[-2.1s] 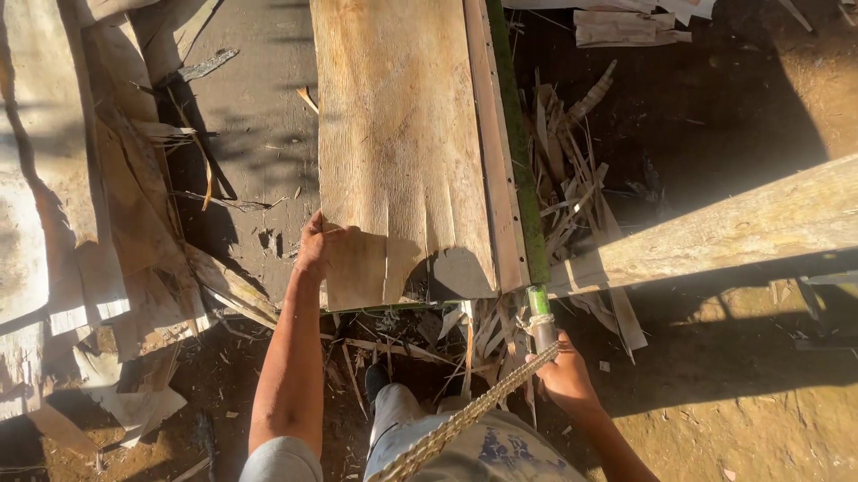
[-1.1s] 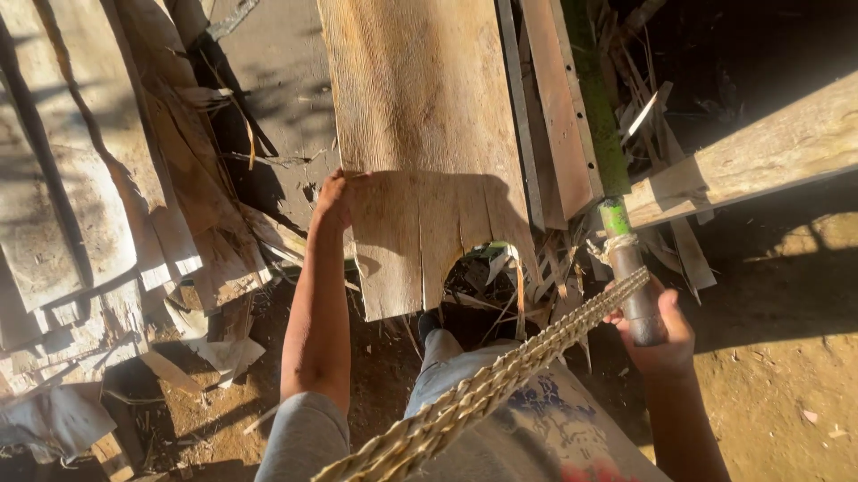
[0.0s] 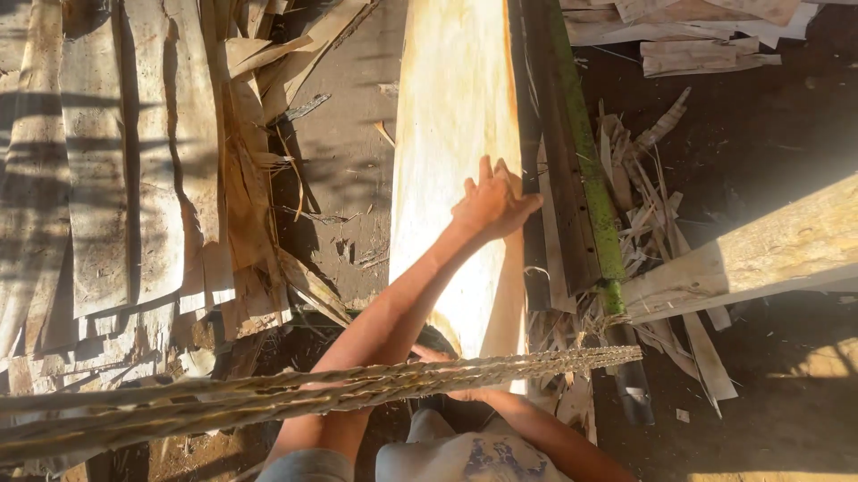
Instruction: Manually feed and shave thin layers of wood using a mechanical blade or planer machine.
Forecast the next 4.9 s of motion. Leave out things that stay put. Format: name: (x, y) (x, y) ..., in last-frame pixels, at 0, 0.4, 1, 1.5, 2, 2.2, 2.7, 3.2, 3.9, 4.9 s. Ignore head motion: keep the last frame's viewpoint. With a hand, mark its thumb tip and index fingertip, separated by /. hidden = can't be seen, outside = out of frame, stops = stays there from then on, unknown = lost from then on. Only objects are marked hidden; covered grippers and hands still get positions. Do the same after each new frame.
notched wood veneer sheet: (459, 167) (429, 179) (437, 186) (371, 189) (380, 172) (384, 178) (434, 177) (460, 204) (461, 174) (459, 158)
green cutter lever with blade: (579, 167) (579, 167) (579, 167) (579, 167) (579, 167) (579, 167) (579, 167) (578, 172) (578, 157) (548, 178)
left hand: (531, 198)/(506, 177) (385, 313)/(346, 305) (371, 310)/(369, 314) (297, 334)/(302, 316) (307, 311)/(311, 287) (319, 320)/(321, 302) (374, 317)/(372, 304) (415, 342)/(414, 316) (428, 304)/(423, 293) (416, 247)/(410, 226)
right hand: (446, 378)/(448, 356) (530, 415)/(524, 405) (536, 388)/(526, 378) (466, 388)/(453, 362) (474, 355)/(485, 336) (487, 367)/(496, 345) (527, 359)/(537, 345) (646, 363)/(617, 345) (626, 360)/(626, 330) (577, 372)/(601, 345)

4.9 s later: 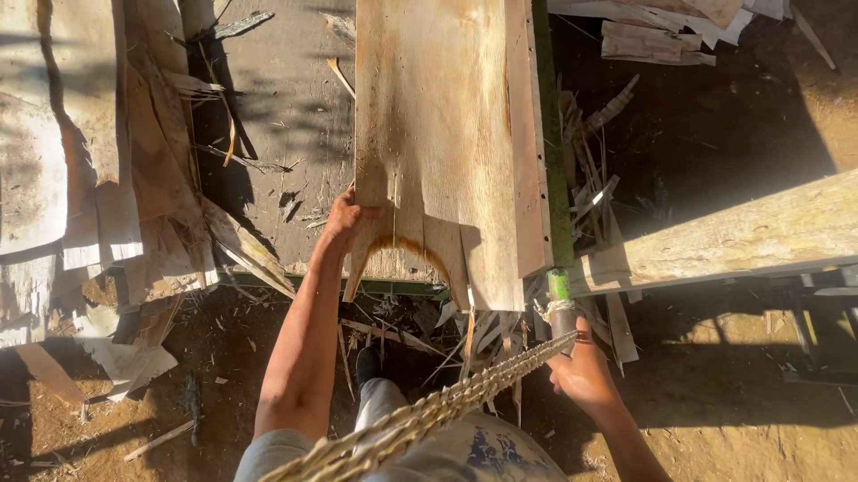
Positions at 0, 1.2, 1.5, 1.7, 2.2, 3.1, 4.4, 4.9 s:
notched wood veneer sheet: (436, 114) (435, 121) (430, 154) (440, 162) (427, 173) (430, 191) (427, 201) (436, 192)
green cutter lever with blade: (543, 147) (557, 162) (566, 135) stops
left hand: (382, 210)/(374, 186) (378, 194)/(369, 184) (366, 237)/(356, 219) (397, 238)/(365, 201) (499, 229)/(482, 199) (495, 227)/(480, 198) (432, 212)/(422, 187) (350, 223)/(334, 217)
right hand: (548, 348)/(571, 322) (562, 344)/(573, 331) (567, 333)/(565, 319) (518, 297)/(514, 295) (498, 281)/(493, 270) (496, 257)/(494, 253) (541, 356)/(534, 341) (512, 316)/(507, 304)

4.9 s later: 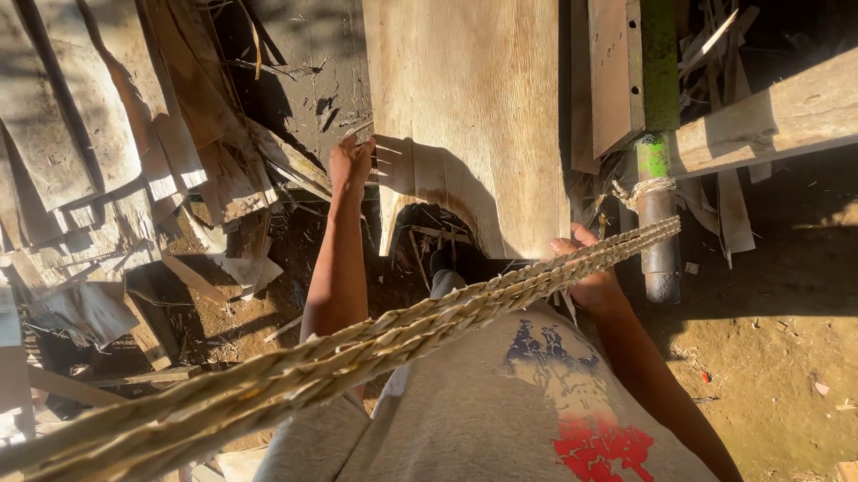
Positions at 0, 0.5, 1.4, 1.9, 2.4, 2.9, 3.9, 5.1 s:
notched wood veneer sheet: (466, 94) (477, 6) (319, 14) outside (398, 22) (372, 35) (378, 25) (355, 10)
left hand: (371, 140)/(356, 134) (406, 105)/(391, 103) outside (343, 80)/(300, 98) (313, 36)/(335, 23) (285, 52)/(287, 34) (159, 352)/(113, 368) (357, 115)/(362, 99)
right hand: (555, 245)/(552, 230) (577, 285)/(573, 275) (465, 251)/(445, 232) (521, 259)/(478, 257) (505, 312)/(493, 315) (485, 292)/(486, 293) (445, 314)/(451, 320) (542, 296)/(535, 297)

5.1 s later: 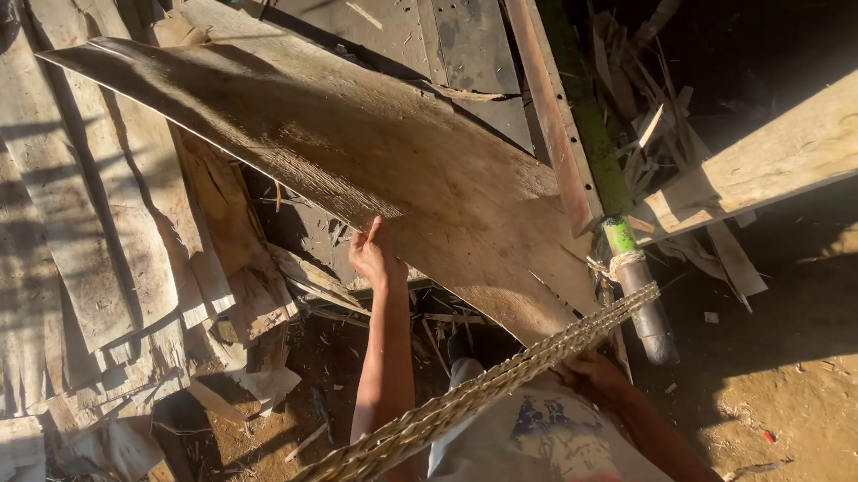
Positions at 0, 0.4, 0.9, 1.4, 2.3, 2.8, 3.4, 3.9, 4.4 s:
notched wood veneer sheet: (355, 154) (282, 248) (305, 304) (311, 304) (328, 283) (329, 281) (327, 265) (300, 285) (293, 298)
green cutter lever with blade: (572, 114) (572, 114) (598, 129) (579, 138) (597, 133) (606, 144) (596, 141) (585, 128) (603, 96)
left hand: (370, 231)/(371, 218) (356, 296)/(359, 298) (403, 327)/(406, 327) (406, 322)/(417, 326) (402, 314)/(410, 321) (400, 317)/(412, 327) (387, 309)/(389, 311) (404, 297)/(406, 297) (403, 309)/(406, 308)
right hand: (568, 355)/(562, 357) (619, 299)/(615, 292) (659, 291)/(643, 246) (627, 289)/(625, 252) (632, 287)/(645, 248) (636, 288)/(654, 262) (620, 293)/(641, 253) (623, 279)/(632, 252) (673, 269)/(690, 247)

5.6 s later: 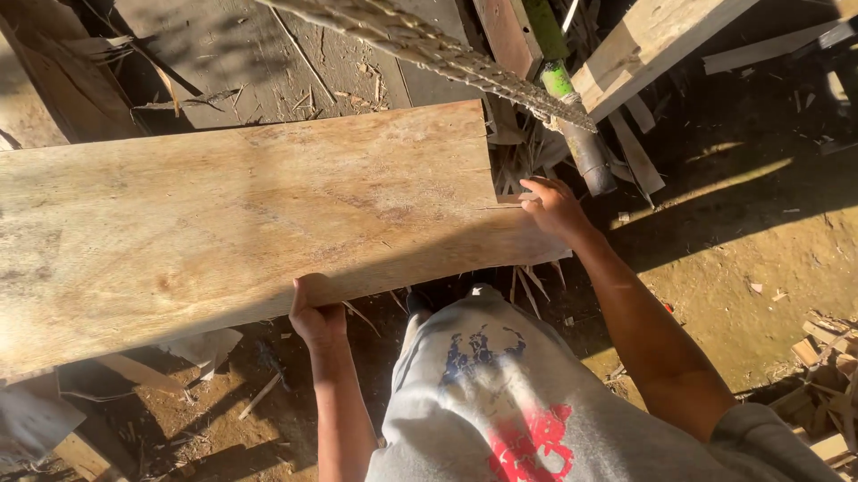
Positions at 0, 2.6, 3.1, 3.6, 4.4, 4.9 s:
notched wood veneer sheet: (221, 228) outside hidden hidden hidden hidden
wide curled wood veneer sheet: (24, 94) (24, 94) (24, 94) (24, 94) (24, 94) (24, 138)
left hand: (295, 282)/(305, 275) outside (156, 466)/(157, 468) (146, 376)/(132, 373) (72, 309)/(35, 341) (63, 306)/(57, 307)
right hand: (525, 201)/(528, 179) (251, 318)/(238, 278) (191, 431)/(180, 420) (263, 325)/(255, 314) (189, 296)/(186, 280) (155, 282)/(152, 264)

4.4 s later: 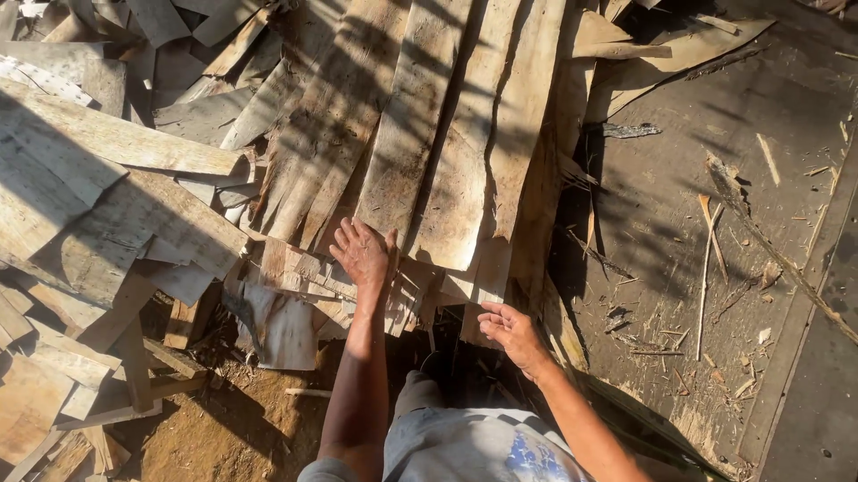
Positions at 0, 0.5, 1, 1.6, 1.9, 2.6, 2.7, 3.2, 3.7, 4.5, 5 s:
wide curled wood veneer sheet: (463, 120) (474, 94) (507, 120) (523, 138) (497, 146) (486, 174) (497, 172) (529, 156) (534, 167) (444, 120) (451, 151)
left hand: (394, 227)/(350, 216) (393, 221)/(384, 213) (479, 320)/(469, 303) (462, 282)/(496, 300) (415, 286)/(453, 294) (403, 298)/(427, 312) (407, 298)/(420, 311) (443, 257)/(451, 260) (415, 246)/(393, 218) (331, 289)/(313, 273) (344, 268)/(322, 252)
right hand: (484, 325)/(483, 305) (476, 291)/(479, 271) (473, 285)/(514, 254) (488, 282)/(498, 248) (432, 310)/(442, 273) (557, 309)/(587, 294) (561, 313)/(589, 304) (600, 288)/(638, 289) (581, 284)/(612, 286) (542, 272)/(573, 254) (601, 284)/(631, 295)

